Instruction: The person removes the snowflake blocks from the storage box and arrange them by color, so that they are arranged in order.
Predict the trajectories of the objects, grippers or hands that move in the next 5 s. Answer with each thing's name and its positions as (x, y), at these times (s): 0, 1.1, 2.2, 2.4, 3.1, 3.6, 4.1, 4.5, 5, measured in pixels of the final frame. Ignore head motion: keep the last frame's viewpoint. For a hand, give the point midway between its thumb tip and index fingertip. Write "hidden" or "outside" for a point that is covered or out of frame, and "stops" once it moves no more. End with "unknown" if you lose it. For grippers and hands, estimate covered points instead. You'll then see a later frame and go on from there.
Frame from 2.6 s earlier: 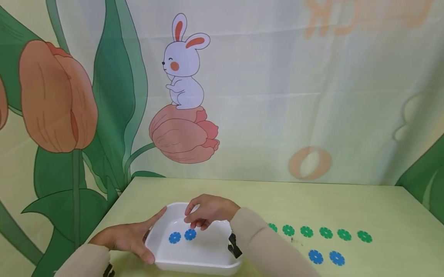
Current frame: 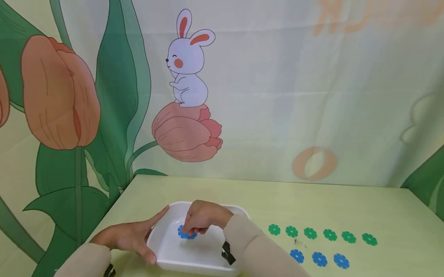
blue snowflake block: (183, 232) (247, 206) (326, 222) (339, 232) (363, 260) stops
right hand: (189, 225) (248, 200) (319, 214) (331, 222) (353, 246) (352, 249) (352, 247) (323, 216) (259, 205)

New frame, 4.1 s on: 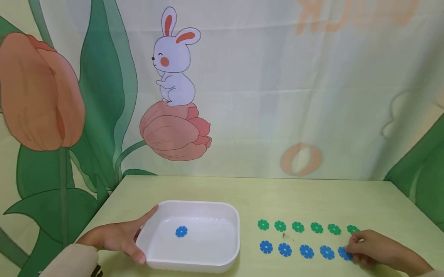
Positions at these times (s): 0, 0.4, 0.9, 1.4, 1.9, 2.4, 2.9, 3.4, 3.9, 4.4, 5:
blue snowflake block: (181, 232) (181, 232) (181, 232) (181, 232) (181, 232) (181, 232) (181, 231) (182, 233) (180, 218) (199, 209) (226, 203)
right hand: (337, 239) (308, 209) (247, 202) (208, 202) (187, 207) (183, 217) (183, 224) (186, 225) (184, 213) (201, 203) (224, 198)

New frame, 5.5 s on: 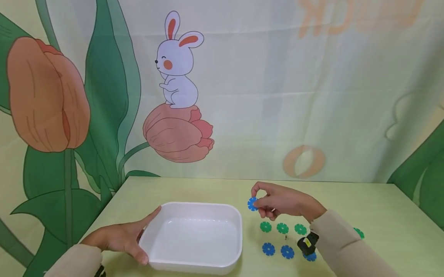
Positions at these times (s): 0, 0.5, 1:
blue snowflake block: (253, 204) (286, 212) hidden
right hand: (251, 198) (281, 204) unknown

